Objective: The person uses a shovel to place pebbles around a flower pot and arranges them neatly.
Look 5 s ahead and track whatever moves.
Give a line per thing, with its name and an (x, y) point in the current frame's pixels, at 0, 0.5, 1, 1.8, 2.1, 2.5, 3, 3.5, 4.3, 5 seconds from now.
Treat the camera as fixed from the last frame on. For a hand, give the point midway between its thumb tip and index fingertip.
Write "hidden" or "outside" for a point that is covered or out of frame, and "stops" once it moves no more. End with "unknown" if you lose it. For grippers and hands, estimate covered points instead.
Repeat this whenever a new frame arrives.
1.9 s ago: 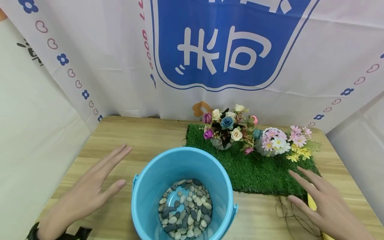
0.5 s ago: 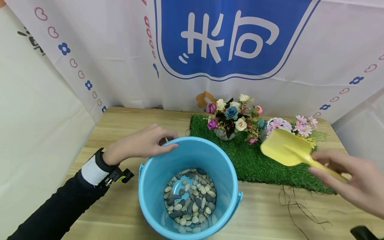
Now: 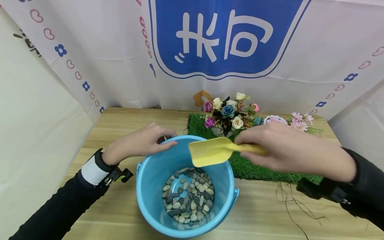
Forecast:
yellow plastic shovel: (223, 149) (196, 168) (194, 183) (198, 190) (197, 192) (194, 194) (192, 195) (184, 181) (181, 180) (187, 192)
right hand: (234, 153) (205, 161) (189, 168) (194, 179) (190, 181) (190, 182) (190, 181) (179, 168) (178, 170) (188, 181)

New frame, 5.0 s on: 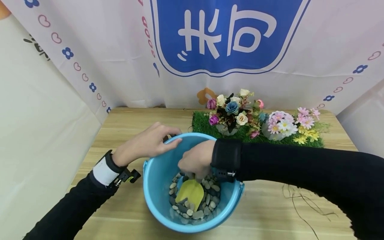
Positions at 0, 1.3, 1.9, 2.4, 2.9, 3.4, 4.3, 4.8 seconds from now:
yellow plastic shovel: (191, 189) (193, 190) (194, 187) (194, 187) (193, 186) (196, 181) (232, 155) (275, 145)
scoop of grey, tan and white pebbles: hidden (183, 210) (183, 209) (181, 210) (180, 209) (179, 202) (206, 167) (246, 148)
right hand: (193, 178) (198, 180) (199, 178) (198, 176) (200, 176) (203, 171) (237, 153) (278, 143)

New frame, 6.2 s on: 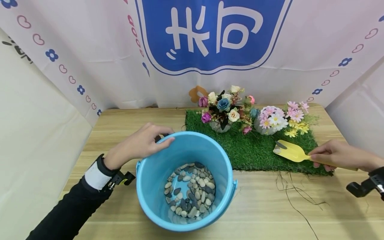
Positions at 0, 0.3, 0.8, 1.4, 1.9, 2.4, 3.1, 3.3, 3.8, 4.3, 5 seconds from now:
yellow plastic shovel: (302, 155) (300, 154) (299, 155) (307, 155) (311, 163) (290, 155) (215, 152) (203, 161) (193, 174) (193, 173) (196, 176)
right hand: (303, 156) (301, 156) (298, 159) (306, 160) (313, 165) (303, 151) (224, 151) (209, 160) (199, 169) (200, 167) (194, 167)

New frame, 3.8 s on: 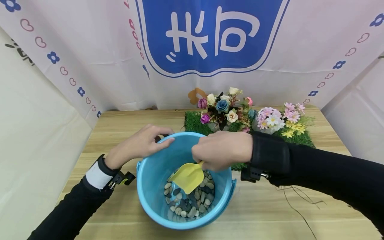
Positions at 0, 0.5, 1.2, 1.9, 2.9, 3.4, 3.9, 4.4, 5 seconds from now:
yellow plastic shovel: (193, 173) (193, 172) (195, 175) (192, 179) (192, 190) (191, 190) (192, 186) (193, 184) (193, 182)
right hand: (199, 168) (200, 167) (194, 166) (188, 170) (194, 181) (194, 176) (192, 173) (192, 172) (192, 170)

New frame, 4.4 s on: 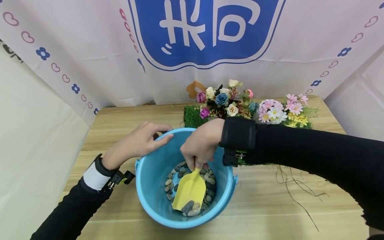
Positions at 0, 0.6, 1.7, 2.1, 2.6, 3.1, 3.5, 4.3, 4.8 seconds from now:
yellow plastic shovel: (193, 183) (193, 181) (189, 178) (195, 170) (217, 148) (273, 136) (296, 145) (297, 149) (293, 148)
scoop of grey and tan oval pebbles: (191, 207) (191, 207) (182, 202) (183, 193) (197, 167) (245, 145) (270, 146) (273, 145) (270, 143)
right hand: (192, 170) (192, 168) (191, 165) (200, 159) (222, 144) (276, 132) (299, 144) (299, 150) (295, 149)

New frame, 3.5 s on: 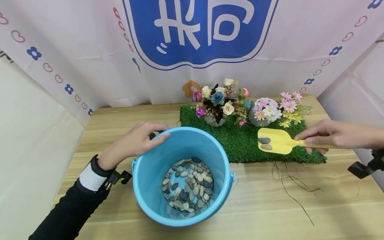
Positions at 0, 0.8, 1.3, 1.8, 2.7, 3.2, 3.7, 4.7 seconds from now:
yellow plastic shovel: (290, 143) (292, 147) (288, 145) (287, 146) (299, 149) (289, 143) (270, 130) (195, 151)
right hand: (294, 141) (293, 147) (289, 146) (289, 151) (302, 152) (296, 143) (278, 131) (200, 148)

